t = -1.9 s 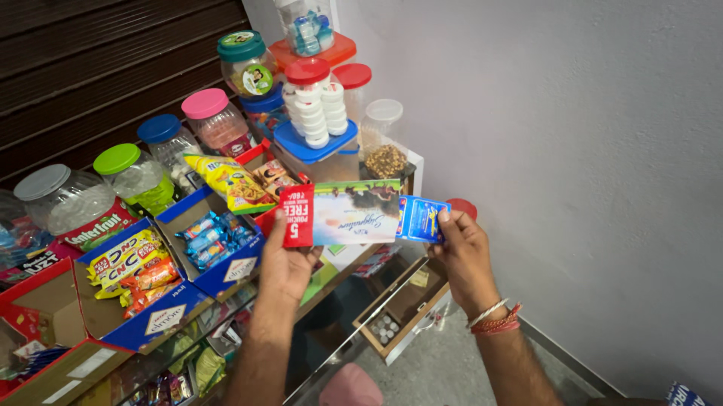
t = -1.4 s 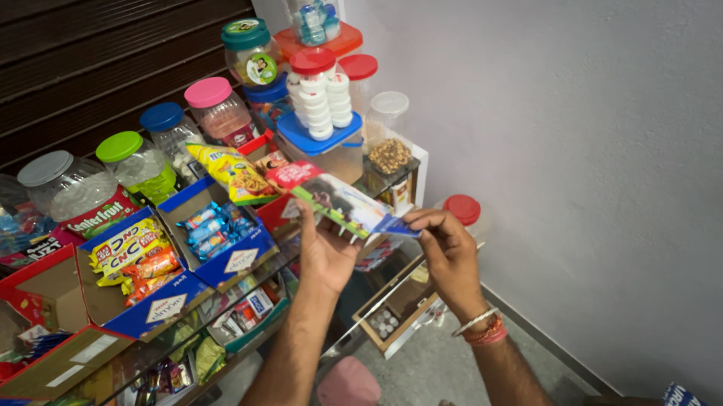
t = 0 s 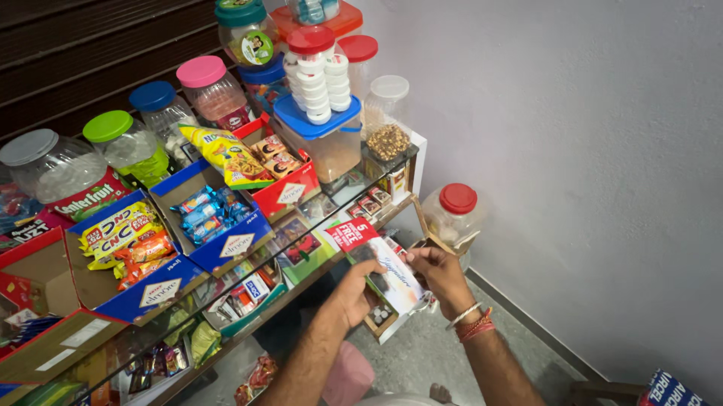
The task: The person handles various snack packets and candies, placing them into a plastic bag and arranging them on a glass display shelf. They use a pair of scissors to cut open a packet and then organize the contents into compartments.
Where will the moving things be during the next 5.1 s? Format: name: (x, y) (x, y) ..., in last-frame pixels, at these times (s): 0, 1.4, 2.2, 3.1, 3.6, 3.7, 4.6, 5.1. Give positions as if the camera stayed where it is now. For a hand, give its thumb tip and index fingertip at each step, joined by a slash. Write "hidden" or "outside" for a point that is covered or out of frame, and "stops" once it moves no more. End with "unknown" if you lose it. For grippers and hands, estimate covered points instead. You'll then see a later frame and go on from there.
red and white Signature pouch: (376, 264) (372, 265) (349, 255) hidden hidden hidden hidden hidden
small bright blue sachet: hidden (386, 276) (358, 266) hidden hidden hidden hidden hidden
left hand: (382, 266)/(394, 260) (377, 270)/(379, 262) (349, 279)/(349, 274) (344, 269)/(343, 261) (344, 240)/(342, 222) (336, 250)/(334, 229) (310, 286)/(310, 262) (349, 296)/(350, 270)
right hand: (410, 254)/(406, 258) (389, 261)/(393, 257) (363, 260)/(361, 250) (351, 248)/(348, 248) (342, 231)/(337, 216) (333, 240)/(327, 225) (309, 279)/(301, 256) (355, 289)/(345, 263)

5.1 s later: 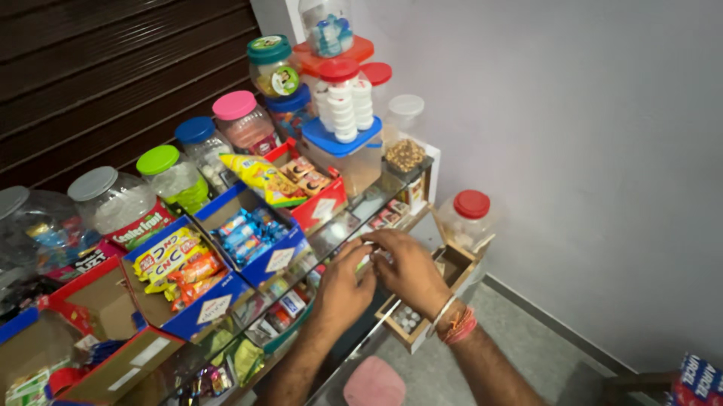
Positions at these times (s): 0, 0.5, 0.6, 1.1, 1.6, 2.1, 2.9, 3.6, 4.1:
yellow noodles packet: (264, 179) (264, 179) (264, 179) (264, 179) (264, 179) (269, 160) (255, 223) (499, 285) hidden
left hand: (370, 269)/(369, 247) (339, 281)/(336, 254) (326, 284)/(325, 256) (282, 296)/(285, 266) (300, 246)/(284, 213) (282, 189)/(284, 184) (245, 252)/(247, 234) (489, 306)/(501, 295) outside
right hand: (376, 259)/(366, 237) (341, 270)/(335, 247) (329, 272)/(322, 249) (277, 291)/(277, 261) (287, 256)/(293, 228) (315, 212)/(317, 198) (281, 219)/(276, 219) (499, 336)/(517, 320) outside

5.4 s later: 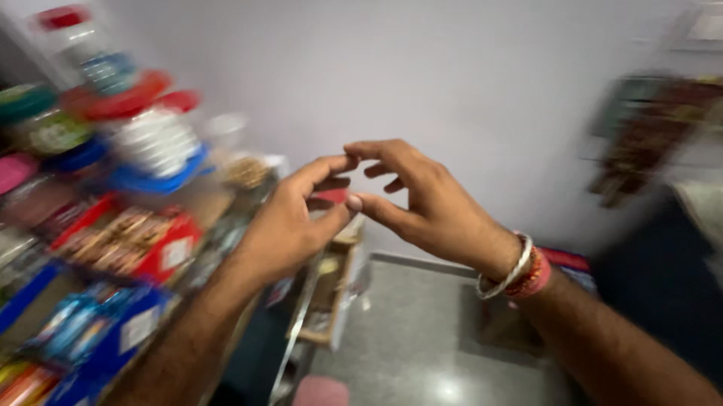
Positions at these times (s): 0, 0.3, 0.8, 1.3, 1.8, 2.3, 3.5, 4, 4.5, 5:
bunch of orange snack packets: (37, 386) (37, 386) (37, 386) (37, 386) (14, 399) (84, 388) (96, 384) (112, 349) stops
yellow CNC biscuit packets: outside outside outside outside outside (16, 354) stops
left hand: (360, 202)/(356, 160) (152, 301)/(135, 255) outside/(51, 395) outside outside (14, 400)/(20, 390) outside outside outside outside
right hand: (352, 203)/(347, 146) (132, 320)/(111, 253) outside/(6, 399) outside/(15, 404) outside outside/(46, 394) (39, 401)/(33, 393) outside outside outside

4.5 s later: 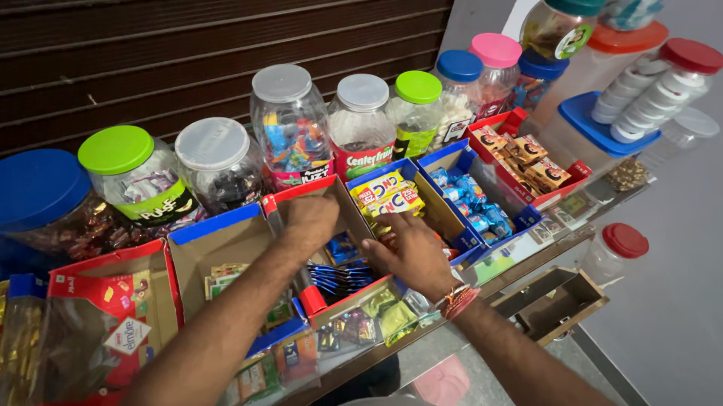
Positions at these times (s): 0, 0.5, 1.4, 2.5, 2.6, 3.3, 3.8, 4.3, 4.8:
bunch of dark blue sachets: (341, 277) (341, 277) (341, 277) (341, 277) (341, 277) (350, 259) (353, 251) (348, 227) (341, 233)
left hand: (325, 212)/(325, 209) (320, 211)/(320, 213) (320, 209)/(319, 210) (334, 249)/(334, 234) (333, 244)/(336, 233) (332, 279)/(326, 265) (325, 271)/(320, 257) (326, 232)/(324, 227) (319, 248)/(316, 229)

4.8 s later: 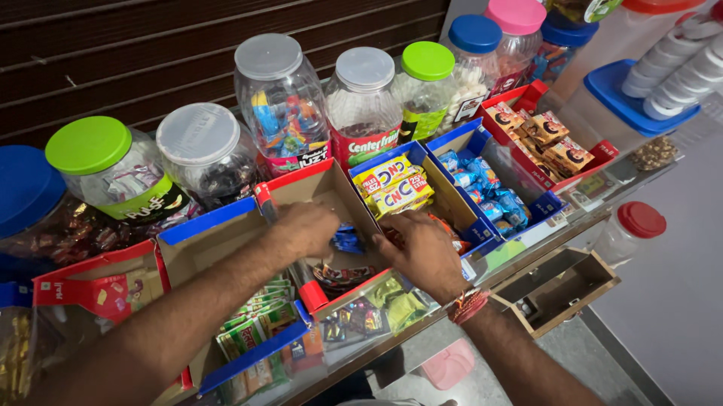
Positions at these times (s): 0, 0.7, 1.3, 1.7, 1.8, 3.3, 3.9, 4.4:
bunch of dark blue sachets: (346, 238) (345, 214) (340, 206) (350, 209) (354, 211) (349, 205) (331, 202) (331, 202)
left hand: (323, 254)/(320, 233) (323, 229)/(317, 213) (318, 221)/(310, 208) (333, 219)/(333, 196) (338, 221)/(337, 197) (325, 195)/(321, 188) (344, 237)/(346, 228) (337, 238)/(336, 226)

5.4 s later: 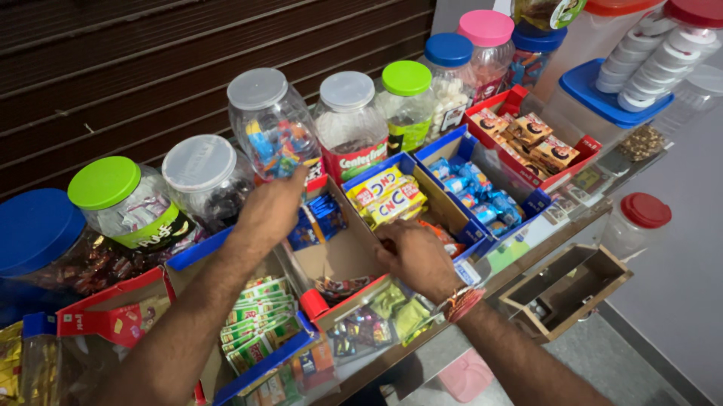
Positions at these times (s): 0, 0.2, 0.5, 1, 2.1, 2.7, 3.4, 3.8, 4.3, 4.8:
small brown candy packet: (313, 170) (310, 192) (332, 265) hidden hidden hidden hidden hidden hidden hidden
bunch of red and white sachets: (342, 286) (342, 286) (342, 286) (358, 283) (329, 218) (309, 207) (266, 189) (281, 211) (300, 204) (304, 214)
small red printed sachets: hidden hidden hidden hidden (356, 298) (360, 317) (330, 241) (324, 219) hidden hidden
left hand: (288, 197)/(298, 178) (302, 201)/(311, 186) (330, 258)/(340, 257) (333, 291)/(334, 278) (318, 239)/(310, 219) (314, 232)/(301, 215) (291, 217)/(283, 204) (309, 241)/(312, 228) (323, 227)/(308, 206) (272, 191)/(282, 184)
right hand: (378, 251)/(381, 241) (377, 250)/(381, 241) (377, 249)/(381, 241) (377, 250)/(382, 241) (369, 253)/(376, 221) (354, 294)/(342, 281) (342, 236)/(339, 227) (331, 207)/(323, 196) (323, 211)/(310, 201) (313, 233)/(307, 212)

